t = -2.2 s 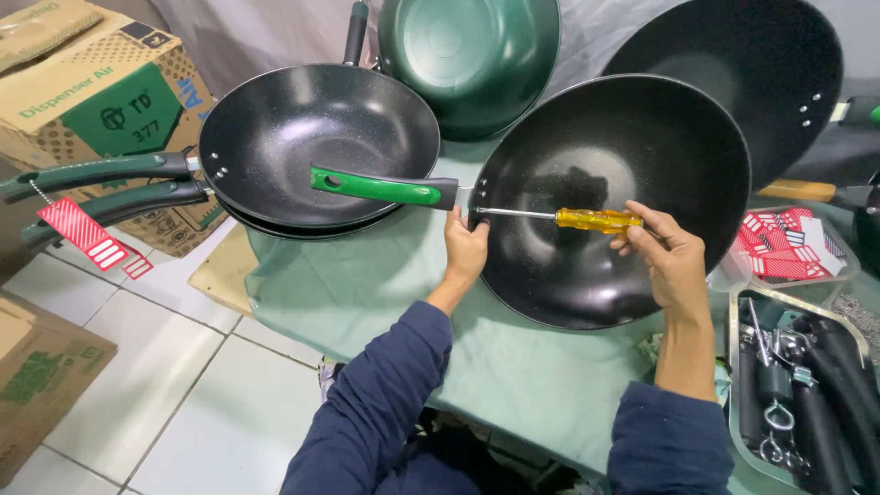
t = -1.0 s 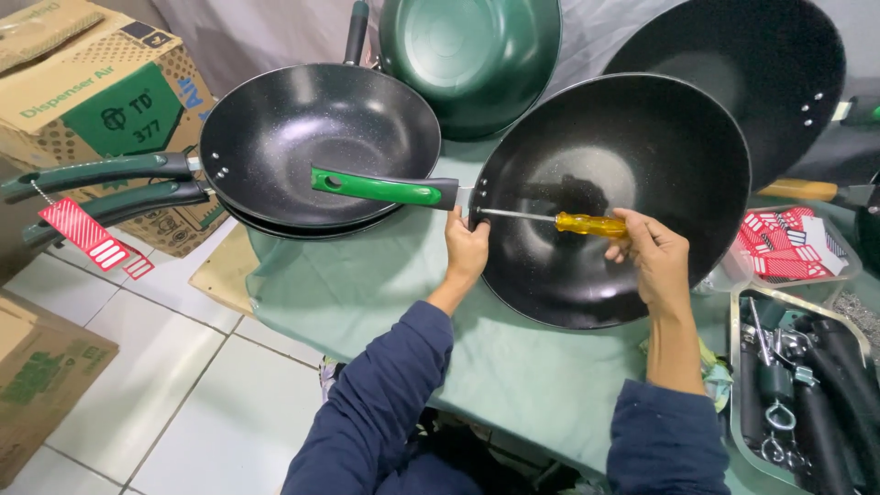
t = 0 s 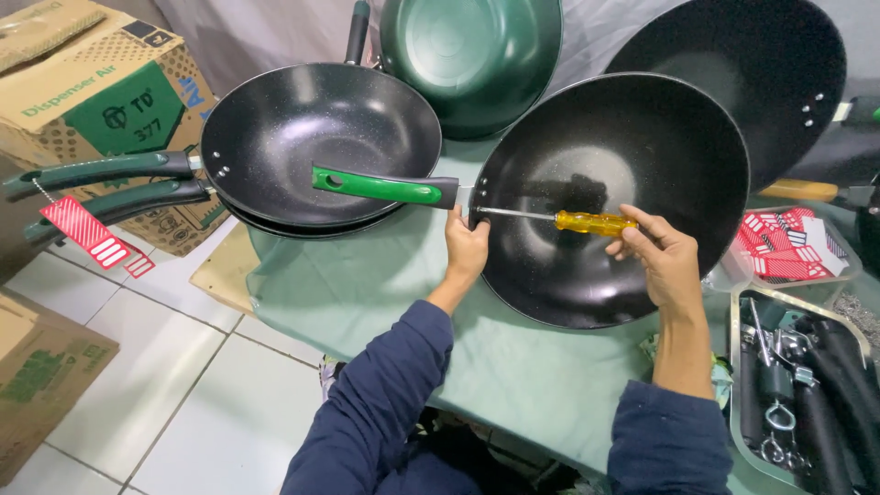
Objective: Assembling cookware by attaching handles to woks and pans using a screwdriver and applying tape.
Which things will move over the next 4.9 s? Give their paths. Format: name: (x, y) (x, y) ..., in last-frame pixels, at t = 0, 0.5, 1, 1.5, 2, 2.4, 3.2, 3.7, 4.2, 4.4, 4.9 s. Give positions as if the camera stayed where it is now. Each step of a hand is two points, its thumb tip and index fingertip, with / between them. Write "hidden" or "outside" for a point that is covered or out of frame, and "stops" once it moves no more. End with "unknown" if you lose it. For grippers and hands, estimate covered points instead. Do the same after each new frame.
yellow-handled screwdriver: (567, 220) (566, 223) (566, 221) (566, 222) (567, 221) (565, 221) (577, 209) (573, 212) (580, 204) (576, 206) (573, 207)
left hand: (485, 221)/(474, 199) (485, 221)/(471, 197) (484, 221)/(471, 199) (483, 221)/(470, 198) (484, 221)/(469, 198) (480, 222)/(468, 204) (484, 221)/(471, 200) (484, 222)/(467, 196) (488, 221)/(475, 176) stops
right hand: (624, 230)/(625, 205) (621, 233)/(620, 210) (623, 234)/(626, 207) (621, 237)/(624, 209) (625, 236)/(627, 205) (627, 233)/(626, 209) (642, 222)/(638, 202) (641, 224)/(637, 204) (649, 221)/(647, 198) (643, 220)/(642, 198) (634, 222)/(636, 198)

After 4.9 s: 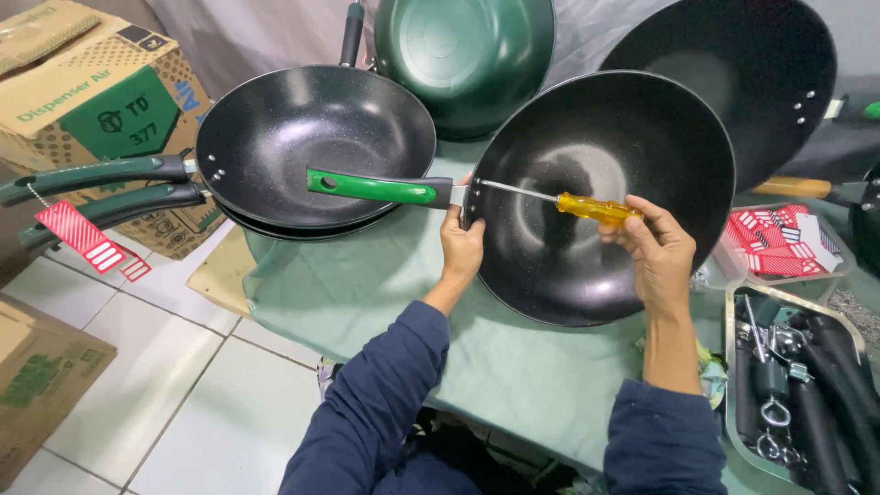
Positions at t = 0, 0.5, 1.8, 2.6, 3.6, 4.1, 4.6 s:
left hand: (482, 217)/(465, 176) (483, 219)/(467, 175) (482, 213)/(473, 180) (482, 216)/(472, 185) (480, 216)/(470, 196) (479, 214)/(467, 193) (477, 215)/(460, 194)

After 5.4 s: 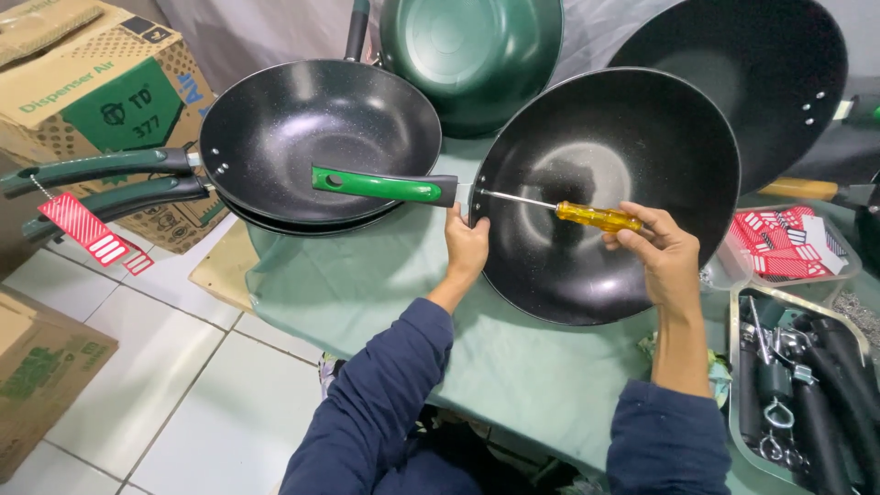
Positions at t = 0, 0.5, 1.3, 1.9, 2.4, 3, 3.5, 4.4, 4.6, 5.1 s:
yellow-handled screwdriver: (568, 210) (574, 213) (568, 217) (565, 221) (564, 220) (565, 219) (563, 220) (576, 222) (625, 237) (759, 379)
right hand: (616, 233)/(624, 203) (633, 228)/(639, 202) (626, 228)/(629, 206) (617, 236)/(620, 213) (626, 232)/(632, 197) (623, 233)/(628, 202) (626, 228)/(622, 213) (630, 228)/(628, 211) (683, 250)/(684, 233) (801, 429)/(817, 432)

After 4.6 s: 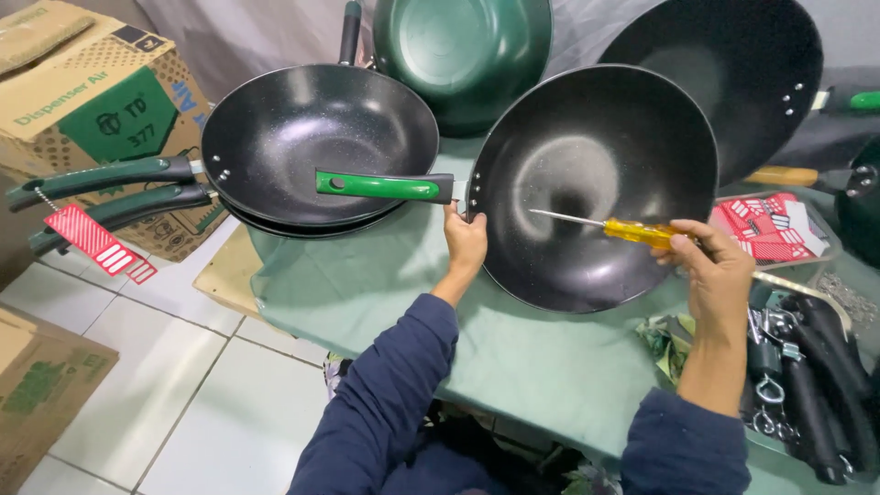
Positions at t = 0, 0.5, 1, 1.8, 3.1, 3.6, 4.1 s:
black wok with green handle: (590, 188) (582, 189) (580, 197) (566, 222) (589, 280) (559, 226) (543, 224)
yellow-handled screwdriver: (616, 228) (749, 359) (656, 336) (637, 334) hidden (633, 339) (633, 339)
left hand: (479, 215)/(464, 193) (480, 214)/(465, 196) (481, 221)/(467, 204) (464, 219)/(461, 188) (546, 145)/(562, 120) (460, 257)/(436, 230) (469, 273)/(432, 238)
right hand: (672, 238)/(673, 221) (790, 404)/(805, 406) (654, 363)/(670, 362) (640, 367)/(652, 347) (652, 187)/(666, 194) (660, 220)/(666, 224) (630, 252)/(631, 258)

